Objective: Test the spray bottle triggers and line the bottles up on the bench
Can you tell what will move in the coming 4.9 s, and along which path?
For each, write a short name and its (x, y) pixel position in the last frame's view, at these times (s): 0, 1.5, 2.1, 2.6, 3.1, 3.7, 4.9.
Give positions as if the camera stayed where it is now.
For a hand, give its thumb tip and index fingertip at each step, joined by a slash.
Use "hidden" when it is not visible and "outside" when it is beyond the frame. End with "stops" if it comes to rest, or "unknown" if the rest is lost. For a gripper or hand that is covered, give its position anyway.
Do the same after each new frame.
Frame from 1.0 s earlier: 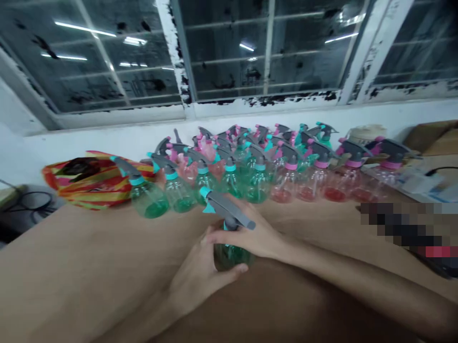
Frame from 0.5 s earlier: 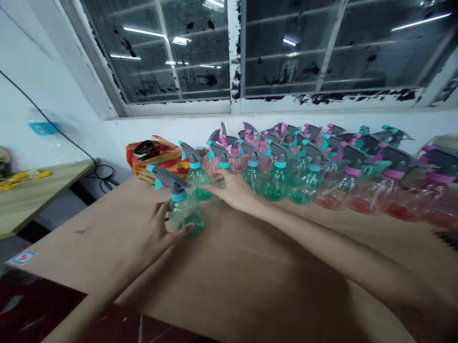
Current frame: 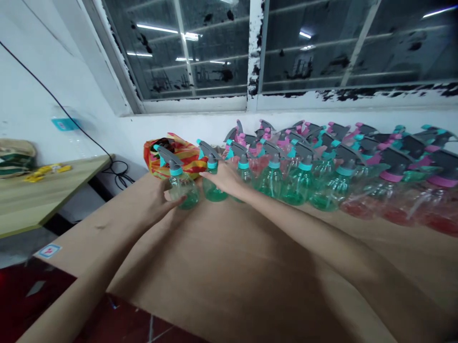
green spray bottle with grey and teal trigger: (181, 184) (191, 168) stops
green spray bottle with grey and teal trigger: (213, 179) (293, 230) (384, 236) (406, 245) (440, 246) (414, 234) (406, 233)
left hand: (186, 194)/(179, 181) (194, 190)/(178, 173) (387, 269)/(375, 212) (396, 280)/(378, 219) (371, 274)/(358, 219) (326, 251)/(325, 223) (329, 254)/(323, 225)
right hand: (202, 173)/(210, 164) (287, 234)/(289, 206) (406, 239)/(385, 219) (431, 233)/(408, 197) (412, 215)/(403, 203) (391, 205)/(376, 190) (387, 210)/(367, 192)

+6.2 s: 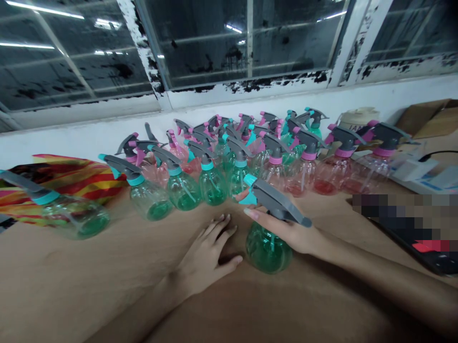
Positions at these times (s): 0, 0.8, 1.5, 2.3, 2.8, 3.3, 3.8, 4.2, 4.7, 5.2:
right hand: (247, 214)/(242, 202) (249, 210)/(254, 214) (253, 214)/(244, 201) (250, 211)/(243, 199) (248, 211)/(245, 205) (249, 211)/(244, 204) (250, 212)/(246, 199) (248, 209)/(250, 206) (246, 212)/(244, 198) (255, 234)/(253, 185)

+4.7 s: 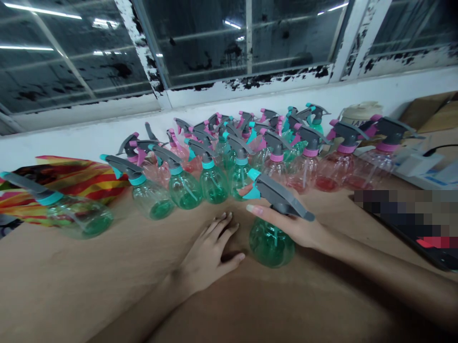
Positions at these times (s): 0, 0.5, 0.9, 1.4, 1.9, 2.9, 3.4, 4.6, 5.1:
green spray bottle with grey and teal trigger: (272, 230) (274, 229) (270, 231) (138, 257) (106, 229) (109, 206) stops
green spray bottle with grey and teal trigger: (147, 192) (147, 192) (147, 192) (147, 192) (147, 192) (147, 192) (149, 205) (261, 252) (268, 233)
left hand: (241, 256)/(237, 226) (242, 257)/(238, 227) (240, 265)/(237, 236) (143, 310)/(146, 278) (84, 332)/(92, 298) (84, 332)/(93, 298) (78, 334)/(92, 303) (273, 282)/(250, 232) (238, 267)/(236, 229)
right hand: (248, 210)/(245, 196) (257, 232)/(254, 183) (267, 237)/(265, 216) (115, 266)/(133, 239) (82, 230)/(95, 209) (125, 210)/(137, 201) (127, 201)/(154, 195) (236, 231)/(232, 209) (247, 206)/(244, 202)

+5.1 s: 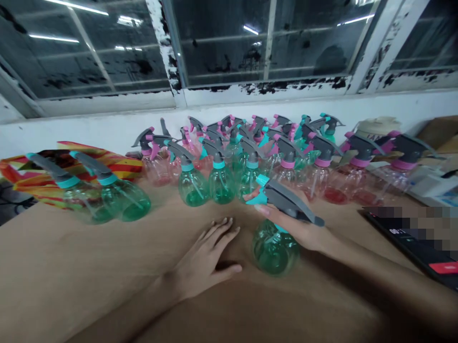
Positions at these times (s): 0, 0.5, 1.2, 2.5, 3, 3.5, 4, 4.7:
green spray bottle with grey and teal trigger: (276, 237) (277, 234) (275, 234) (275, 236) (274, 236) (266, 237) stops
right hand: (258, 208)/(254, 204) (257, 212)/(256, 205) (257, 214)/(254, 201) (258, 216)/(252, 203) (256, 214)/(251, 200) (242, 214)/(249, 213) (245, 215)/(242, 201) (245, 213)/(245, 208)

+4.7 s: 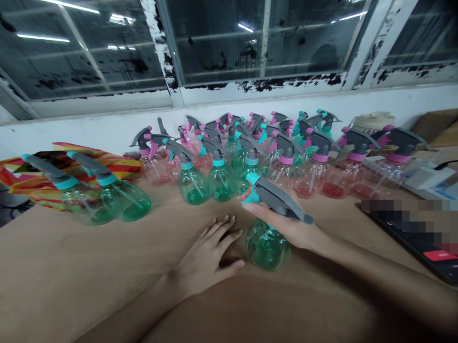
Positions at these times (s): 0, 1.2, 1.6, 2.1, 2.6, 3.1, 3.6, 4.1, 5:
green spray bottle with grey and teal trigger: (268, 232) (272, 256) (272, 256) (272, 255) (275, 255) (220, 247) (163, 203) (160, 194) (157, 187)
left hand: (241, 265)/(242, 233) (242, 264)/(241, 231) (241, 262)/(242, 231) (244, 280)/(244, 235) (244, 284)/(242, 237) (178, 290)/(183, 253) (128, 285)/(137, 256) (132, 285)/(136, 255) (147, 301)/(151, 259)
right hand: (246, 208)/(246, 203) (250, 237)/(243, 216) (246, 235)/(248, 229) (249, 243)/(241, 218) (268, 278)/(263, 230) (216, 264)/(227, 225) (147, 208)/(162, 189) (140, 199)/(161, 176) (178, 183)/(197, 169)

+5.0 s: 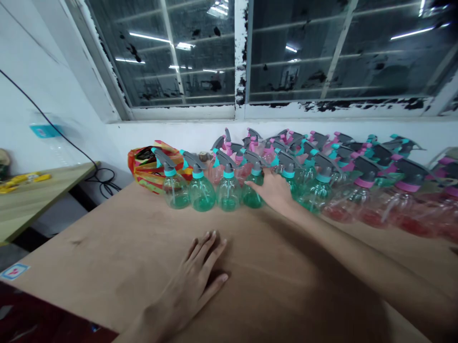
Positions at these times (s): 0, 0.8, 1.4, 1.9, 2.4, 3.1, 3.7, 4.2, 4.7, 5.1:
green spray bottle with grey and teal trigger: (254, 185) (310, 253) (407, 284) (387, 242) (383, 234) (388, 236) (392, 236) (432, 262) (423, 265) (425, 263)
left hand: (225, 276)/(228, 242) (297, 290)/(280, 227) (399, 338)/(377, 253) (315, 267)/(310, 232) (315, 266)/(312, 236) (314, 265)/(313, 236) (315, 264)/(312, 235) (315, 263)/(310, 234) (314, 266)/(310, 239) (314, 265)/(309, 238)
right hand: (248, 181)/(263, 172) (307, 260)/(314, 235) (417, 270)/(383, 227) (370, 217)/(353, 201) (368, 209)/(348, 200) (361, 209)/(368, 214) (371, 211)/(353, 192) (412, 232)/(388, 221) (405, 229)/(390, 231) (406, 232)/(400, 241)

